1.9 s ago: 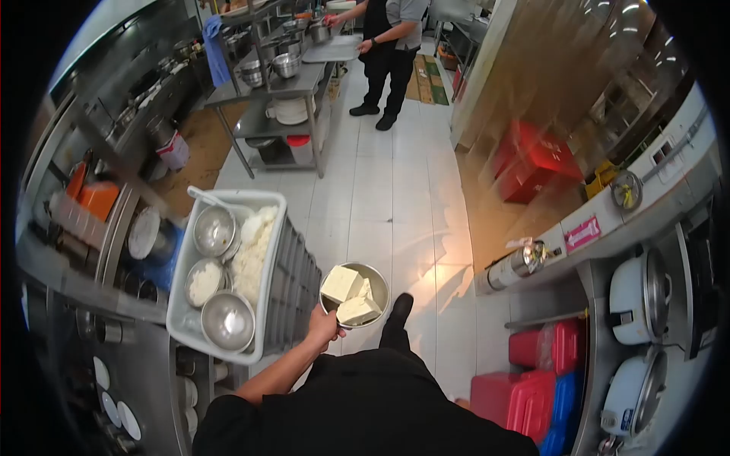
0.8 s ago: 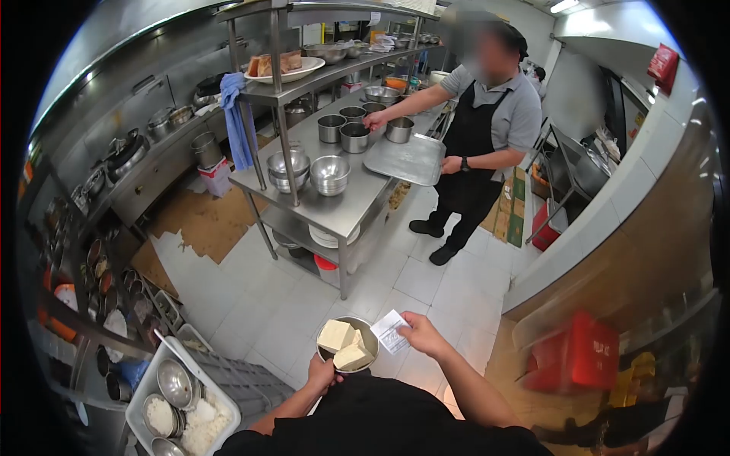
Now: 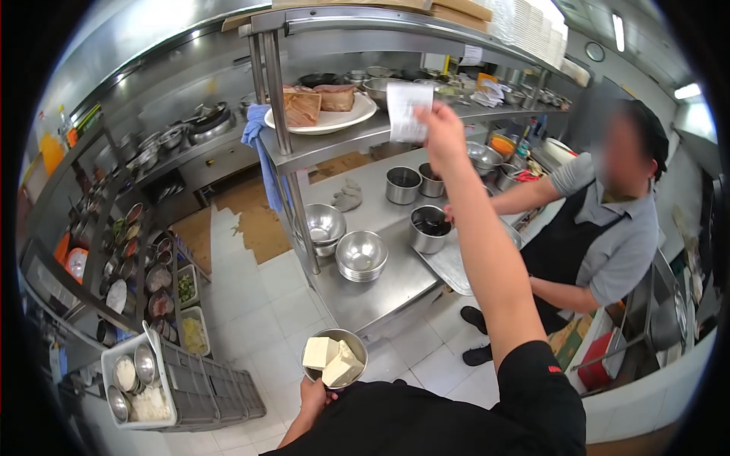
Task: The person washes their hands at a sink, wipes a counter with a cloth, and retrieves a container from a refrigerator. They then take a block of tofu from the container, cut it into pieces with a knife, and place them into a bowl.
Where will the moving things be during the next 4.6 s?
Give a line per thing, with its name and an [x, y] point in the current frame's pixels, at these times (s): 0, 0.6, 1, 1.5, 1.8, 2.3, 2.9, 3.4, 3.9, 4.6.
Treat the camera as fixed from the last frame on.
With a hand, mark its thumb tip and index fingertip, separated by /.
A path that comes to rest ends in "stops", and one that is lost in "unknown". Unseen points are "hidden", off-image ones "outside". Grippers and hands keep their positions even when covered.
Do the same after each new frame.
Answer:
small steel bowl: [334, 359] [305, 348] [309, 344] [392, 351] [499, 381] [568, 389] [610, 373] [630, 312] [622, 269] [613, 214]
white paper order slip: [408, 112] [406, 49] [407, 50] [407, 50] [407, 50] hidden hidden hidden hidden hidden
block of tofu: [341, 369] [313, 359] [317, 356] [389, 366] [493, 392] [560, 395] [604, 372] [626, 313] [620, 270] [612, 215]
block of tofu: [321, 352] [289, 346] [294, 339] [384, 338] [498, 368] [573, 377] [616, 366] [634, 306] [625, 263] [612, 209]
left hand: [324, 376]/[326, 372] [301, 366]/[302, 363] [301, 362]/[303, 358] [373, 360]/[373, 356] [484, 385]/[482, 384] [558, 379]/[554, 378] [578, 360]/[572, 356] [617, 316]/[606, 316] [602, 251]/[594, 250] [588, 203]/[582, 205]
right hand: [416, 107]/[418, 103] [411, 39]/[414, 41] [440, 62]/[443, 67] [460, 367]/[455, 373] [529, 389]/[522, 387] [569, 406]/[566, 403] [606, 391]/[605, 388] [630, 328]/[629, 326] [626, 281]/[624, 281] [618, 221]/[616, 221]

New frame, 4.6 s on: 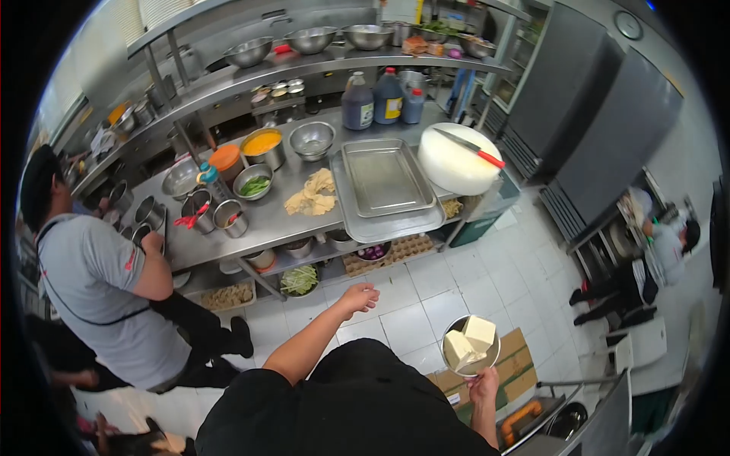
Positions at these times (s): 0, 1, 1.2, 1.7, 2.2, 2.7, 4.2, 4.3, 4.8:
small steel bowl: [471, 347] [451, 191] [443, 178] [422, 181] [401, 154] stops
stacked steel trays: [386, 185] [379, 186] [381, 195] [361, 232] [346, 217] [344, 217] [364, 182] stops
block of tofu: [459, 349] [447, 198] [440, 187] [414, 191] [390, 160] [399, 124] hidden hidden [458, 144]
block of tofu: [479, 333] [449, 181] [438, 169] [414, 175] [399, 147] [405, 147] stops
left hand: [377, 293]/[373, 288] [371, 235]/[366, 234] [365, 247]/[364, 246] [340, 294]/[342, 294] [326, 272]/[327, 274] [317, 268]/[318, 267] [426, 103]/[423, 102] [417, 114]/[412, 111] [461, 139]/[451, 138]
right hand: [480, 369]/[479, 363] [472, 202]/[467, 200] [464, 185]/[458, 184] [439, 187]/[434, 186] [413, 164]/[412, 166] [412, 138]/[411, 139] [489, 158]/[490, 149] [488, 157]/[490, 148] [489, 151]/[492, 145]

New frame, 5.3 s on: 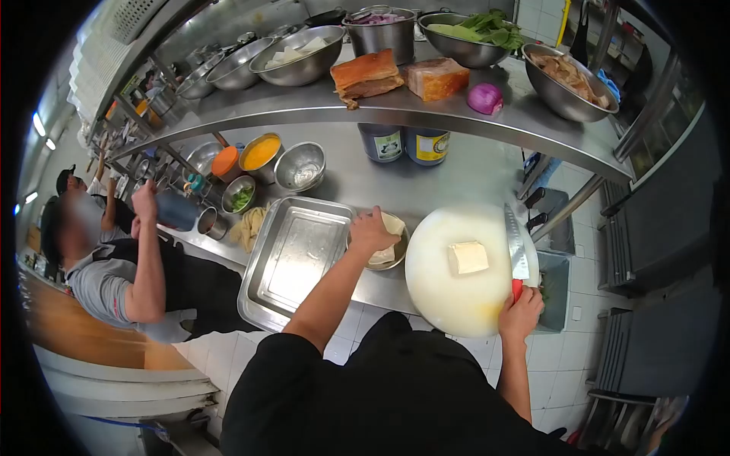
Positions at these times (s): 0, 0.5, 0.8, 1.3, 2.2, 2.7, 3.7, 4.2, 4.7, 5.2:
red-handled knife: [517, 253] [515, 253] [516, 254] [515, 252] [515, 253] [515, 252] [514, 254] [519, 258] [468, 276] [378, 241]
block of tofu: [468, 258] [468, 258] [468, 258] [468, 258] [468, 258] [468, 258] [467, 254] [465, 273] [412, 247] [335, 214]
block of tofu: [390, 226] [398, 210] [484, 216] [485, 228] stops
block of tofu: [382, 255] [382, 255] [382, 255] [386, 237] [445, 226] stops
left hand: [395, 239]/[376, 211] [399, 211]/[396, 207] [486, 229]/[475, 199] [395, 246]/[375, 228] [337, 141]/[307, 126] [237, 86]/[232, 89] [468, 272]/[475, 241] [475, 296]/[473, 265] [394, 232]/[412, 232] [298, 215]/[327, 201]
right hand: [513, 296]/[526, 286] [514, 295]/[526, 288] [513, 295]/[525, 287] [512, 295]/[525, 284] [512, 297]/[525, 284] [511, 300]/[525, 287] [511, 298]/[523, 288] [522, 306]/[525, 297] [470, 324]/[476, 301] [401, 299]/[404, 277]

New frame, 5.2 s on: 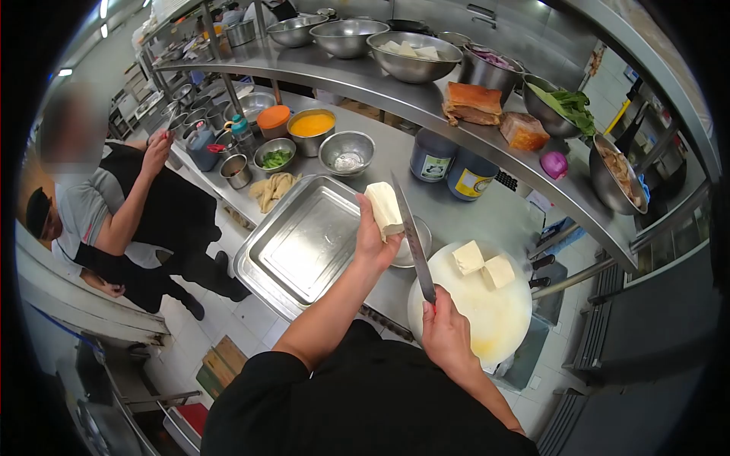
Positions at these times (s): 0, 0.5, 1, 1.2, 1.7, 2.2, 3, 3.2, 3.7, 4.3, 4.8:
red-handled knife: [415, 249] [406, 246] [402, 254] [405, 262] [408, 274] [415, 274] [444, 286] [432, 276] [420, 274] [421, 284] [439, 293]
block of tofu: [384, 209] [375, 204] [381, 212] [383, 217] [389, 220] [407, 213] [385, 229] [394, 241] [401, 243] [406, 246] [392, 245]
left hand: [354, 195]/[386, 194] [342, 194]/[379, 191] [336, 199]/[383, 181] [337, 206]/[387, 180] [342, 216]/[396, 183] [384, 193]/[398, 193] [383, 226]/[396, 220] [389, 240]/[401, 230] [394, 243]/[404, 233] [406, 239]/[412, 234] [393, 231]/[398, 231]
right hand: [426, 306]/[435, 288] [419, 305]/[427, 288] [412, 310]/[419, 296] [411, 311]/[418, 296] [411, 310]/[418, 293] [424, 306]/[433, 302] [457, 331]/[461, 322] [455, 324]/[458, 309] [442, 327]/[447, 313] [436, 326]/[441, 319] [469, 331]/[474, 326]

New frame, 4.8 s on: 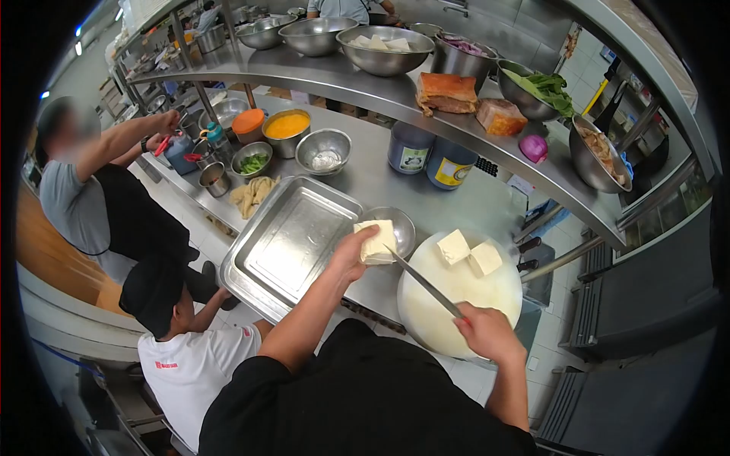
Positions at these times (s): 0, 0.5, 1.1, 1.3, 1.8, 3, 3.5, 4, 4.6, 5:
red-handled knife: [427, 285] [405, 260] [401, 261] [399, 264] [396, 272] [436, 304] [452, 308] [444, 298] [447, 306] [456, 313]
block of tofu: [375, 241] [380, 223] [382, 224] [385, 224] [383, 226] outside [391, 40] stops
large steel mixing bowl: [317, 35] [317, 35] [317, 35] [317, 35] [317, 35] [317, 35] [317, 35] [319, 27] outside [485, 31]
left hand: [375, 226]/[381, 226] [374, 216]/[378, 209] [383, 220]/[378, 205] [383, 218]/[378, 204] [378, 221]/[378, 210] [374, 0]/outside [436, 27]/[399, 18] [308, 40]/[296, 42] [393, 4]/outside [463, 38]/[444, 3]
right hand: [460, 320]/[465, 315] [416, 304]/[425, 302] [411, 306]/[422, 305] [407, 306]/[416, 302] [403, 304]/[413, 302] [446, 352]/[454, 348] [459, 354]/[461, 353] [453, 346]/[456, 342] [450, 352]/[458, 350] [457, 357]/[461, 357]

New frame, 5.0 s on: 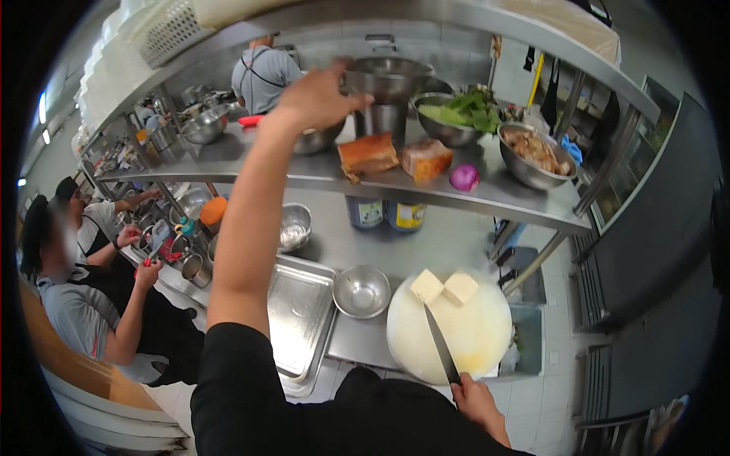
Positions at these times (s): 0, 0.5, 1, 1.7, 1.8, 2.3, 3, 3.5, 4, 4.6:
red-handled knife: [443, 347] [460, 348] [465, 343] [437, 302] [435, 300] [427, 301] [425, 331] [423, 335] [424, 339] [424, 319]
block of tofu: [425, 286] [431, 287] [433, 292] [410, 272] [410, 272] [410, 271] [407, 286] [406, 289] [411, 282] [395, 289]
left hand: [365, 99]/[342, 67] [434, 277]/[416, 253] [445, 298]/[423, 281] [388, 254]/[416, 257] [386, 255]/[415, 258] [378, 258]/[416, 255] [367, 280]/[408, 254] [369, 288]/[413, 256] [408, 275]/[406, 265] [397, 285]/[401, 276]
right hand: [454, 386]/[460, 385] [467, 383]/[472, 385] [469, 384]/[470, 385] [444, 346]/[449, 333] [442, 346]/[448, 332] [436, 353]/[443, 340] [428, 366]/[434, 351] [425, 365]/[431, 351] [436, 362]/[431, 363] [443, 364]/[449, 356]

